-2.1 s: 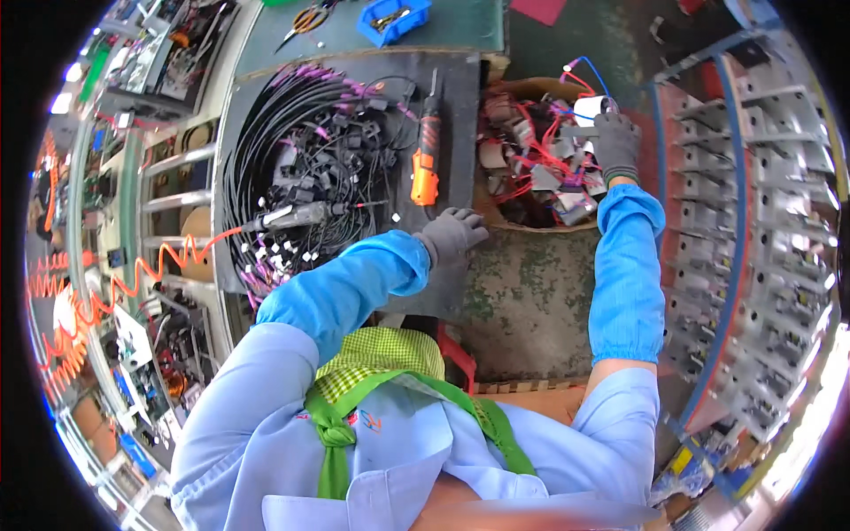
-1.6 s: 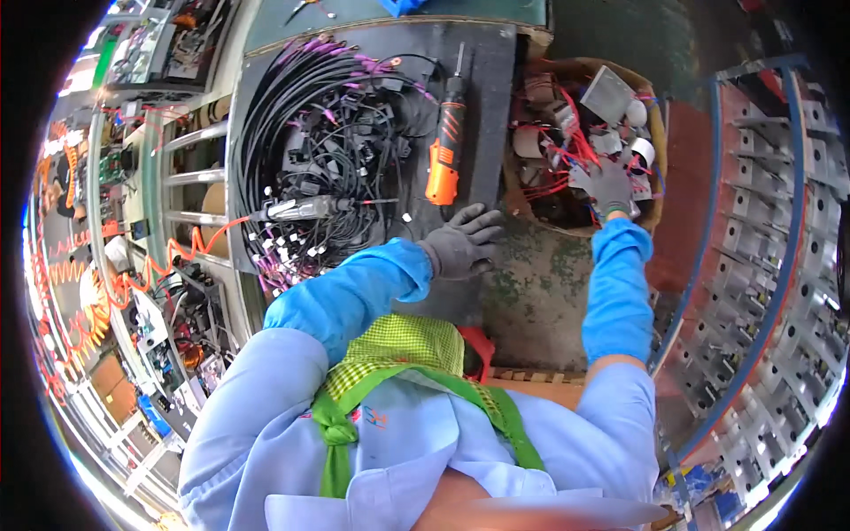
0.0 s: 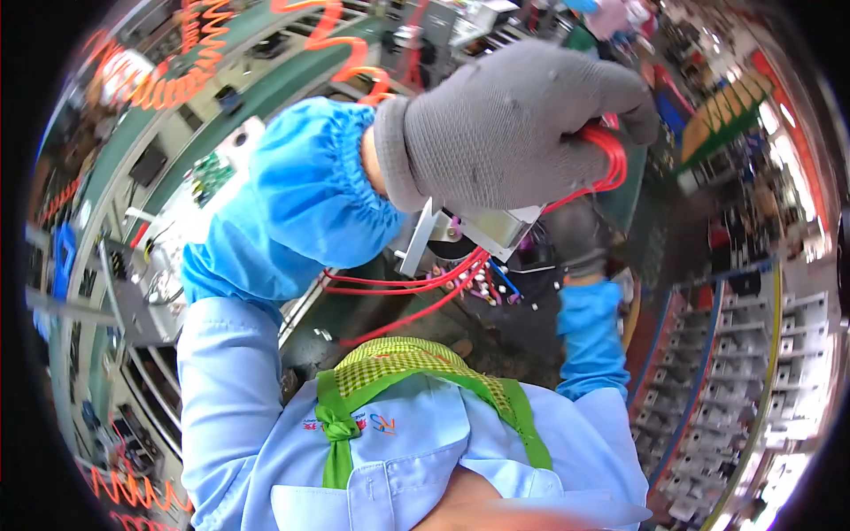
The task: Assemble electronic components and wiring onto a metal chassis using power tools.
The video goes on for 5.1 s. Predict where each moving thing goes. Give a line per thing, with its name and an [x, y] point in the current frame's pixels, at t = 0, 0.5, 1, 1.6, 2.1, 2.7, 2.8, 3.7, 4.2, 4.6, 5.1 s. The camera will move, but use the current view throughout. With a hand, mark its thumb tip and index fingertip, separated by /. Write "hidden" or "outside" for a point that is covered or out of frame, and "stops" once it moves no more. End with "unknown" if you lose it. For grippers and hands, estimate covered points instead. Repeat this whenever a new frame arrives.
white capacitor assembly with bracket and red wires: [452, 236] [213, 194] [116, 251] [140, 225] [174, 217] [172, 220] [167, 224] [171, 206] [162, 213] [155, 215] [153, 204]
pair of thick black cables: hidden hidden [182, 306] [182, 306] [182, 306] [182, 306] [182, 306] [193, 253] [197, 246] [192, 243] [174, 256]
right hand: [551, 201]/[553, 172] [243, 222]/[228, 242] [135, 240]/[125, 227] [183, 188]/[180, 178] [190, 195]/[190, 183] [188, 198]/[185, 186] [183, 200]/[180, 187] [181, 195]/[177, 182] [181, 200]/[185, 196] [212, 221]/[218, 212] [188, 244]/[194, 253]

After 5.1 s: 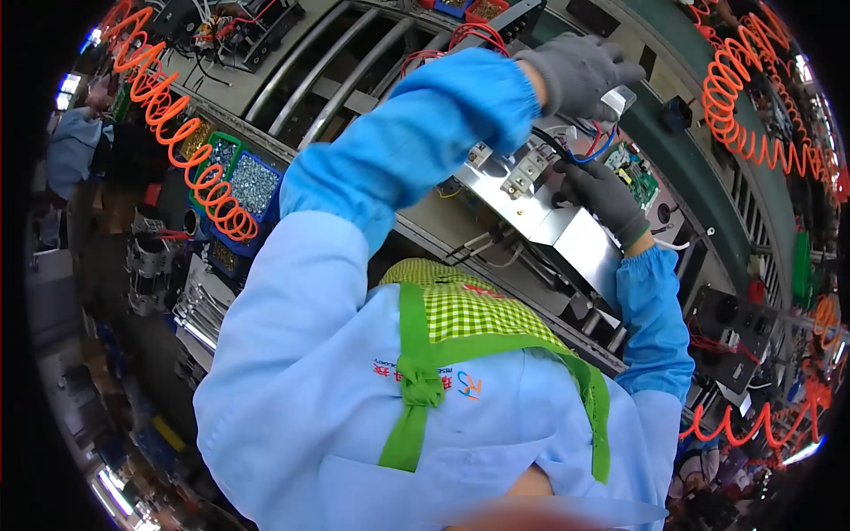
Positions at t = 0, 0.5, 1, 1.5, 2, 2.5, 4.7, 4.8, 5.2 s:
white capacitor assembly with bracket and red wires: [614, 101] [608, 93] [601, 77] [608, 91] [587, 117] [577, 106] stops
pair of thick black cables: [551, 142] [551, 140] [551, 137] [551, 135] [565, 158] [552, 137] stops
left hand: [598, 109]/[617, 87] [585, 112]/[610, 83] [579, 93]/[589, 76] [581, 102]/[595, 78] [552, 127]/[606, 106] [523, 222]/[539, 182] [351, 259]/[360, 261] [371, 254]/[381, 258] [503, 278]/[518, 283]
right hand: [569, 171]/[554, 171] [580, 147]/[574, 138] [543, 83]/[544, 74] [594, 172]/[599, 183] [597, 235]/[604, 237] [673, 184]/[677, 161] [549, 343]/[557, 340] [568, 353]/[577, 351] [547, 441]/[559, 445]

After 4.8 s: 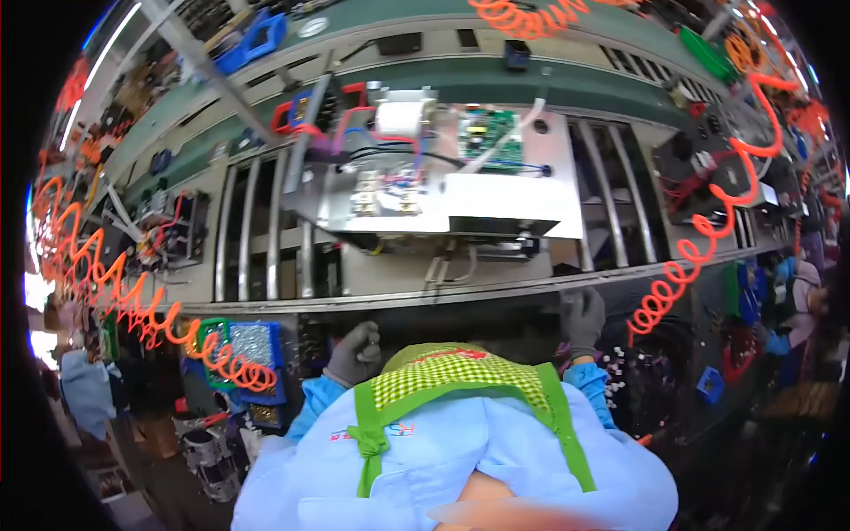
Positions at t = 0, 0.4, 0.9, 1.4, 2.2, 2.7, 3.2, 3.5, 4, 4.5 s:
silver pneumatic screwdriver with green and black end: hidden hidden hidden hidden hidden outside outside outside [435, 106] [460, 82]
gray pneumatic screwdriver: hidden [626, 379] [628, 377] [656, 318] hidden hidden hidden hidden hidden hidden
left hand: [360, 329]/[370, 328] [455, 272]/[469, 267] [498, 259]/[509, 259] [449, 246]/[465, 239] [376, 212]/[390, 199] [340, 153]/[355, 143] [364, 122]/[380, 114] [340, 98]/[362, 96] [344, 102]/[361, 105] [332, 97]/[354, 103]
right hand: [578, 296]/[585, 290] [635, 385]/[649, 380] [623, 385]/[634, 374] [643, 317]/[654, 296] [539, 198]/[529, 167] outside outside [391, 5]/outside [428, 178]/[444, 55] [503, 109]/[488, 19]

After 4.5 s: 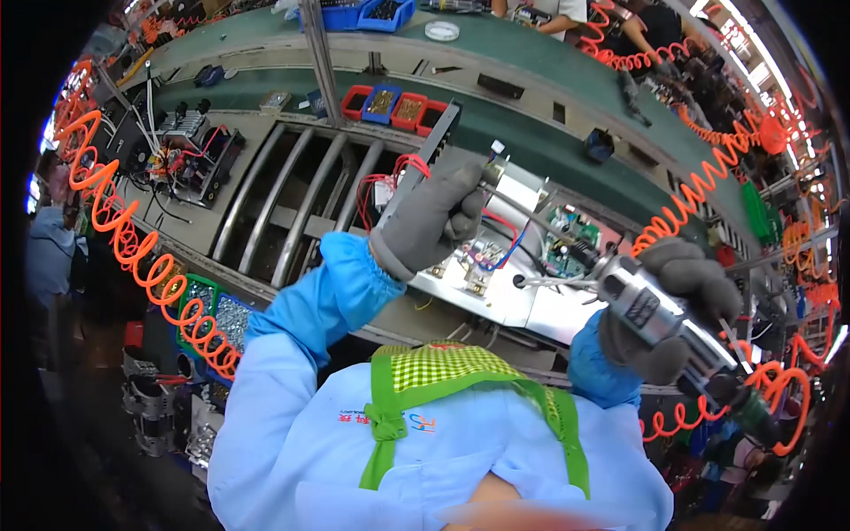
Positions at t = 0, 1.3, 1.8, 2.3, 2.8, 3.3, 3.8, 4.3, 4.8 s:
silver pneumatic screwdriver with green and black end: [660, 319] [637, 181] [624, 179] [624, 149] [622, 170] [617, 173] [698, 179] [683, 182] [662, 183]
left hand: [471, 166]/[490, 185] [520, 177]/[512, 167] [522, 177]/[514, 168] [527, 180]/[518, 170] [536, 187]/[521, 179] [538, 186]/[522, 177] [511, 116]/[517, 101] [502, 108]/[510, 122] [506, 116]/[512, 139]
right hand: [680, 378]/[707, 278] [586, 173]/[602, 166] [578, 175]/[593, 170] [581, 154]/[596, 146] [592, 161]/[609, 151] [586, 165]/[603, 158] [712, 165]/[718, 132] [719, 185]/[713, 139] [687, 181]/[691, 134]

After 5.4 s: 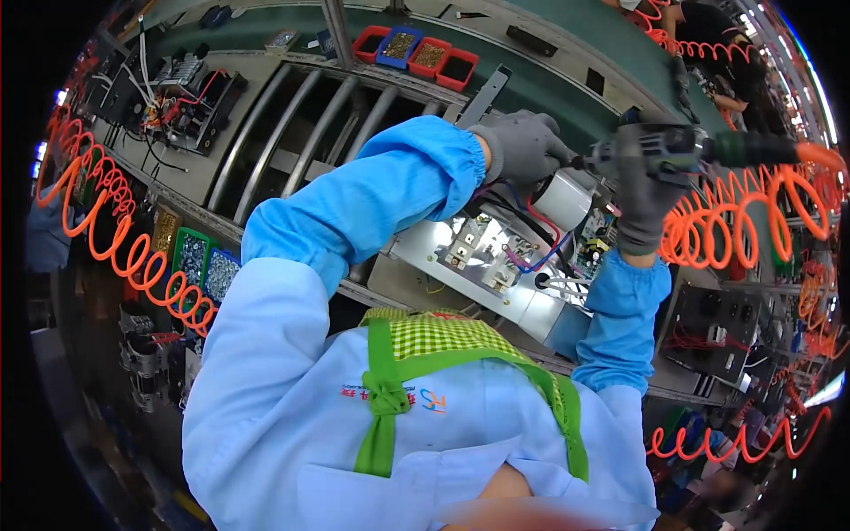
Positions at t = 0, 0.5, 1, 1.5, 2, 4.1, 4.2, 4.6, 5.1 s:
silver pneumatic screwdriver with green and black end: [661, 150] [621, 153] [623, 121] [624, 109] [769, 60] hidden hidden hidden hidden
left hand: [555, 167]/[565, 160] [547, 169]/[560, 163] [555, 161]/[563, 138] [549, 151]/[556, 134] [544, 145]/[539, 131] [456, 325]/[487, 309] [458, 326]/[486, 311] [454, 326]/[480, 313] [452, 328]/[477, 317]
right hand: [624, 134]/[647, 117] [577, 140]/[604, 117] [585, 117]/[606, 106] [577, 114]/[594, 111] unknown

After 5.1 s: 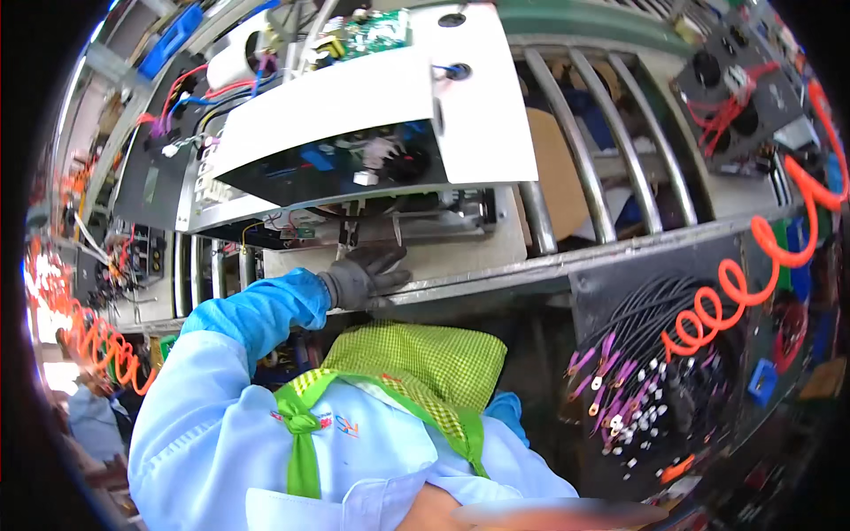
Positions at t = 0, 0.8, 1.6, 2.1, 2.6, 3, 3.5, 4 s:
left hand: [386, 305]/[408, 273] [395, 152]/[394, 107] [449, 142]/[449, 116] [430, 219]/[427, 197] [244, 131]/[213, 89] [256, 113]/[288, 54] [261, 96]/[311, 50] [273, 90]/[301, 35]
right hand: [491, 382]/[495, 381] [419, 168]/[441, 121] [516, 146]/[513, 138] [489, 149]/[501, 135] [477, 127]/[501, 115] [487, 116]/[513, 107] [492, 107]/[518, 103] [405, 112]/[425, 87]

